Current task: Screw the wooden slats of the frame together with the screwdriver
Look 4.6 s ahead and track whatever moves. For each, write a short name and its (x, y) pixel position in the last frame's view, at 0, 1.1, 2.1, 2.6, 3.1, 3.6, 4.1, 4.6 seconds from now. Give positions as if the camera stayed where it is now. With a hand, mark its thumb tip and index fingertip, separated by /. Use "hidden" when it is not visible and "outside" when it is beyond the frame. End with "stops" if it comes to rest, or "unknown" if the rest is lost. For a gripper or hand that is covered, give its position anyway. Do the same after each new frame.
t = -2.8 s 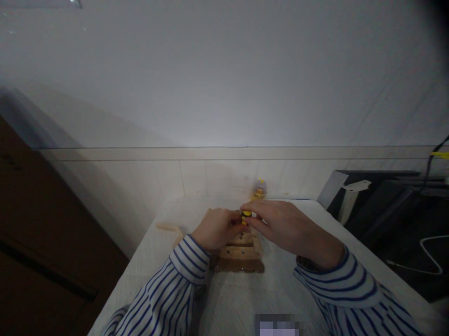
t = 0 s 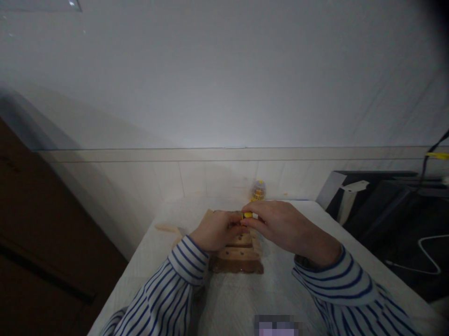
right hand: (244, 221)/(244, 218) (248, 216)/(240, 209) (245, 219)/(246, 214) (245, 219)/(246, 214) (249, 219)/(237, 216) (247, 219)/(242, 216) (244, 221)/(244, 217) (246, 221)/(235, 209)

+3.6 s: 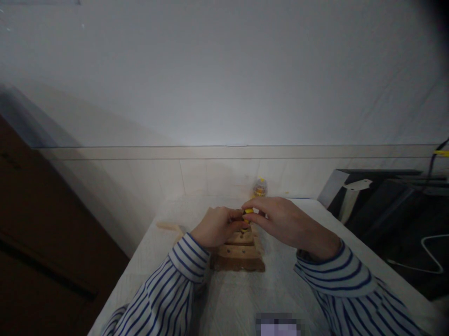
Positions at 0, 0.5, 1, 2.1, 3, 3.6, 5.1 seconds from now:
right hand: (247, 216)/(243, 213) (244, 218)/(244, 214) (246, 218)/(235, 206) (245, 215)/(242, 209) (248, 212)/(240, 211) (246, 213)/(244, 211) (247, 214)/(244, 208)

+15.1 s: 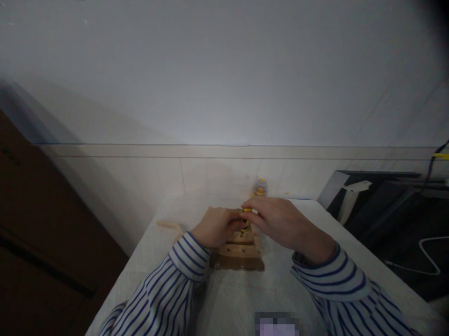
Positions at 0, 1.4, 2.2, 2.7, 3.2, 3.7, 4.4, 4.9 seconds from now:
right hand: (244, 214)/(244, 210) (245, 213)/(242, 209) (244, 214)/(245, 211) (244, 215)/(238, 203) (246, 213)/(239, 210) (245, 213)/(243, 210) (244, 213)/(243, 209) (245, 210)/(236, 201)

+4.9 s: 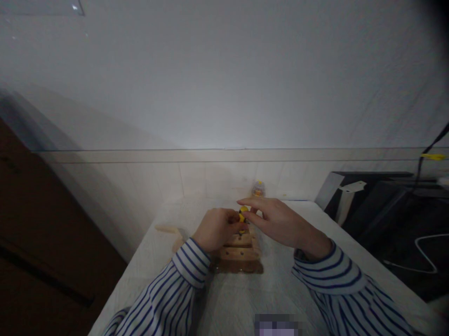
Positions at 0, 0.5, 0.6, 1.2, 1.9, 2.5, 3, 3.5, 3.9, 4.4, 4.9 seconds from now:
right hand: (245, 212)/(236, 204) (246, 212)/(240, 209) (246, 212)/(240, 209) (243, 215)/(242, 211) (246, 214)/(238, 208) (244, 214)/(241, 212) (243, 214)/(243, 213) (243, 215)/(238, 204) (245, 213)/(238, 211) stops

